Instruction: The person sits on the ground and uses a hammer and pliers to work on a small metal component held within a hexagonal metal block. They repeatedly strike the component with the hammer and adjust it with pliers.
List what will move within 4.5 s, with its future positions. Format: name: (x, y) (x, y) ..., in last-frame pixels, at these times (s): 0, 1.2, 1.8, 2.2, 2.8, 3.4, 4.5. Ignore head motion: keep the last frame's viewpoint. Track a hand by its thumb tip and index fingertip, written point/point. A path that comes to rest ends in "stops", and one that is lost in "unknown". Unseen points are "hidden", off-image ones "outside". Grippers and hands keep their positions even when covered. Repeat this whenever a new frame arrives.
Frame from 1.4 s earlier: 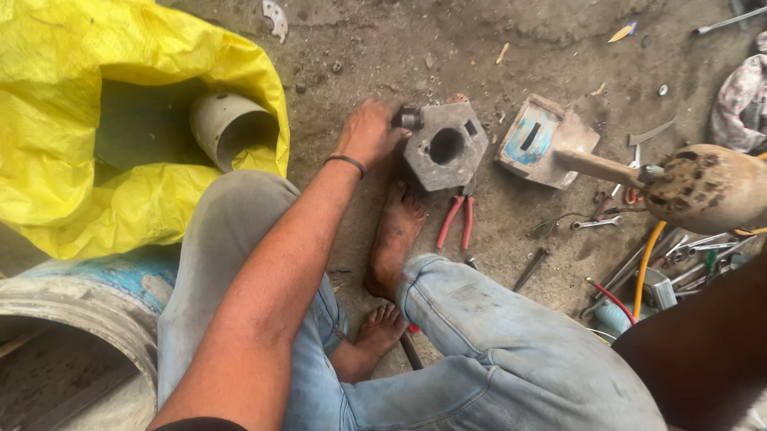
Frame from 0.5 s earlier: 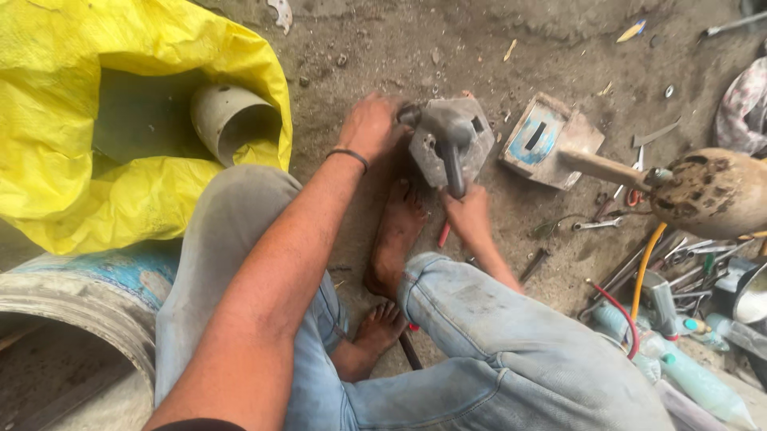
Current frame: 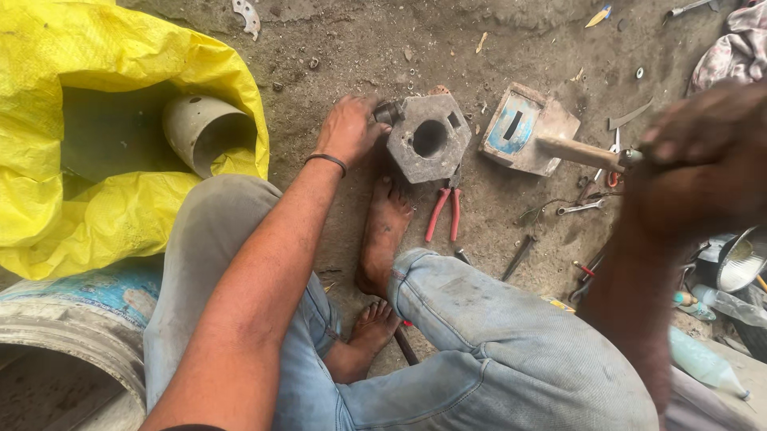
steel hammer: hidden (417, 165) (426, 160) (424, 153) (425, 144) (546, 169) (607, 86)
left hand: (387, 130)/(380, 106) (376, 109)/(388, 95) (390, 136)/(391, 92) (380, 132)/(387, 86) (379, 141)/(388, 99) (383, 140)/(393, 97) (382, 138)/(389, 92)
right hand: (635, 128)/(629, 146) (396, 206)/(404, 216) (402, 197)/(406, 200) (408, 188)/(412, 199) (427, 172)/(434, 168) (491, 185)/(482, 173) (521, 137)/(523, 147)

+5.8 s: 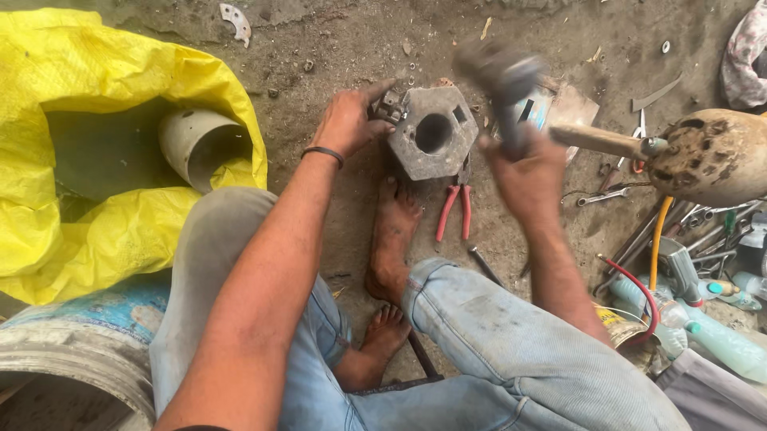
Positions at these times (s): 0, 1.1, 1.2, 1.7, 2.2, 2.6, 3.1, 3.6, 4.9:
steel hammer: (506, 96) (430, 125) (447, 126) (560, 143) (445, 159) (448, 170) (436, 175) (453, 143) (441, 168)
small dark metal component: (388, 109) (385, 104) (387, 107) (379, 103) (371, 107) (387, 103) (386, 114) (384, 139) (352, 88)
small flat metal fragment: hidden hidden hidden hidden hidden hidden (377, 90) (172, 232) hidden
left hand: (386, 129)/(392, 77) (382, 128)/(386, 87) (384, 127)/(389, 86) (383, 124)/(384, 82) (374, 122)/(369, 95) (381, 113)/(382, 80) (362, 93)/(373, 78) (161, 234)/(175, 190) (342, 79)/(346, 82)
right hand: (486, 136)/(503, 146) (453, 147)/(462, 148) (452, 164)/(460, 162) (490, 131)/(502, 131) (417, 202)/(428, 211) (411, 204)/(415, 215) (403, 201)/(406, 207) (358, 201)/(363, 202) (404, 195)/(407, 204)

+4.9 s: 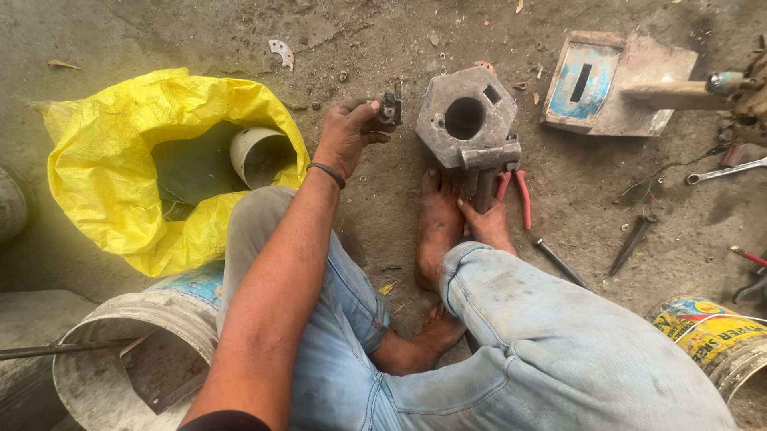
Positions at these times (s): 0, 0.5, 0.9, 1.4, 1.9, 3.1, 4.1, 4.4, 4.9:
red-handled pliers: (515, 188) (515, 188) (515, 188) (505, 172) (506, 203) outside outside outside outside
small dark metal component: (387, 110) (431, 130) (432, 123) (428, 120) (416, 120) (432, 195) (439, 175) (440, 182) (466, 151)
left hand: (374, 104)/(380, 106) (419, 125)/(421, 109) (432, 135)/(433, 111) (443, 146)/(415, 93) (406, 127)/(412, 101) (334, 249)/(399, 218) (386, 219)/(411, 192) (417, 209)/(421, 200) (492, 217)/(458, 206)
right hand: (460, 202)/(466, 211) (455, 204)/(461, 209) (453, 201)/(458, 207) (489, 200)/(504, 196) (488, 217)/(517, 203) (532, 367)/(577, 332) (515, 328)/(556, 303) (523, 339)/(564, 308) (504, 329)/(535, 314)

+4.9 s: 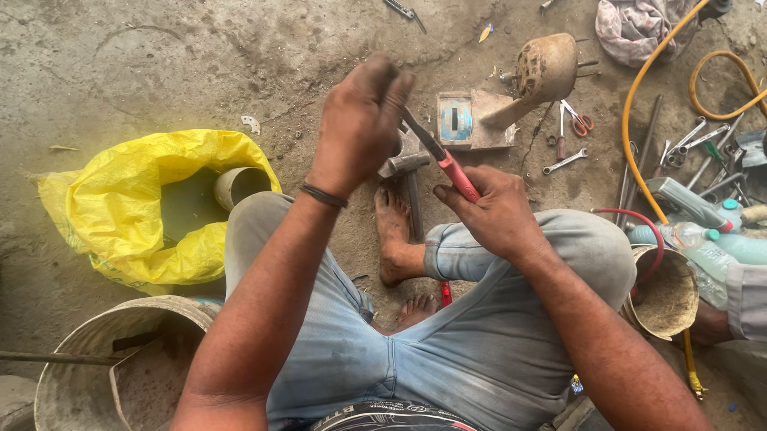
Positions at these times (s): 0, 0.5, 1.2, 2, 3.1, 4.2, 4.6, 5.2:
red-handled pliers: (443, 158) (426, 169) (418, 188) (460, 127) (416, 165) (449, 148) (519, 115) (447, 164)
small dark metal component: (391, 102) (366, 129) (358, 145) (359, 128) (359, 130) (351, 137) (351, 140) (352, 144)
left hand: (402, 78)/(389, 94) (372, 95)/(377, 120) (343, 103)/(365, 126) (321, 99)/(364, 103) (329, 96)/(369, 106) (315, 102)/(358, 108) (321, 104)/(364, 120) (319, 103)/(362, 116)
right hand: (441, 188)/(457, 182) (431, 199)/(440, 185) (428, 221)/(438, 232) (440, 171)/(447, 180) (438, 180)/(450, 181) (446, 170)/(461, 178) (457, 163)/(467, 168) (444, 175)/(458, 180)

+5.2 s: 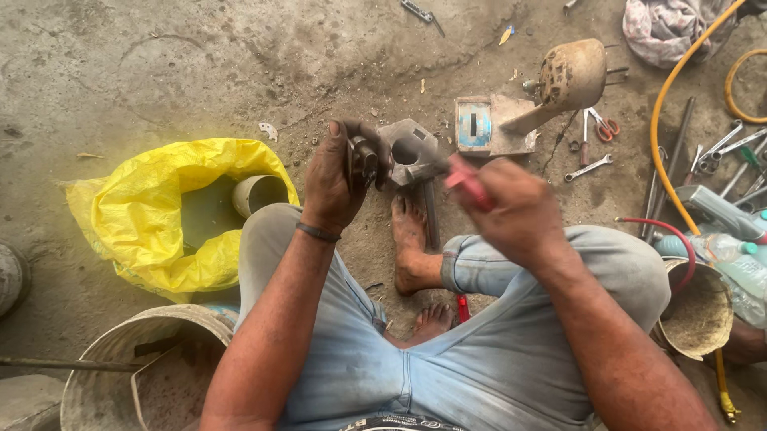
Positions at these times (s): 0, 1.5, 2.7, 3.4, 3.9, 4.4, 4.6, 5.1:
red-handled pliers: (460, 177) (406, 241) (459, 164) (482, 152) (447, 173) (456, 172) (477, 169) (475, 170)
small dark metal component: (363, 159) (361, 158) (374, 155) (372, 155) (371, 156) (386, 160) stops
left hand: (330, 119)/(373, 131) (325, 121)/(370, 133) (366, 124)/(370, 131) (362, 132)/(363, 134) (363, 139)/(358, 127) (380, 154)/(386, 131) (367, 135)/(380, 129) (377, 129)/(379, 131)
right hand: (457, 189)/(471, 193) (429, 265)/(434, 248) (473, 191)/(484, 141) (478, 179)/(493, 141) (462, 194)/(461, 163) (461, 212)/(480, 159) (470, 208)/(496, 156) (470, 209)/(503, 158)

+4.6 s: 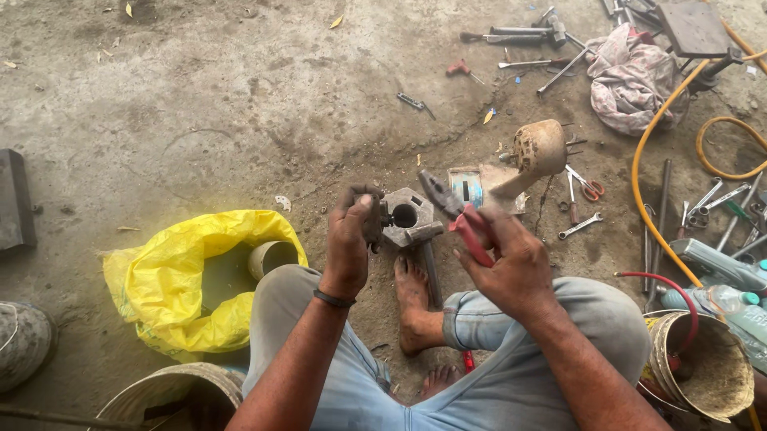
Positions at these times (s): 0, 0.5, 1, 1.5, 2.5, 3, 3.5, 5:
red-handled pliers: (459, 220) (457, 220) (442, 233) (471, 227) (442, 230) (468, 248) (432, 264) (497, 239)
left hand: (367, 199)/(378, 194) (373, 191)/(376, 194) (369, 197)/(377, 195) (360, 196)/(364, 196) (356, 204)/(360, 202) (360, 206)/(367, 205) (357, 192)/(387, 201) (356, 191)/(379, 196)
right hand: (458, 254)/(473, 208) (457, 254)/(478, 209) (451, 259)/(463, 214) (460, 261)/(477, 217) (442, 266)/(458, 222) (455, 263)/(467, 225) (433, 294)/(419, 277) (459, 256)/(467, 254)

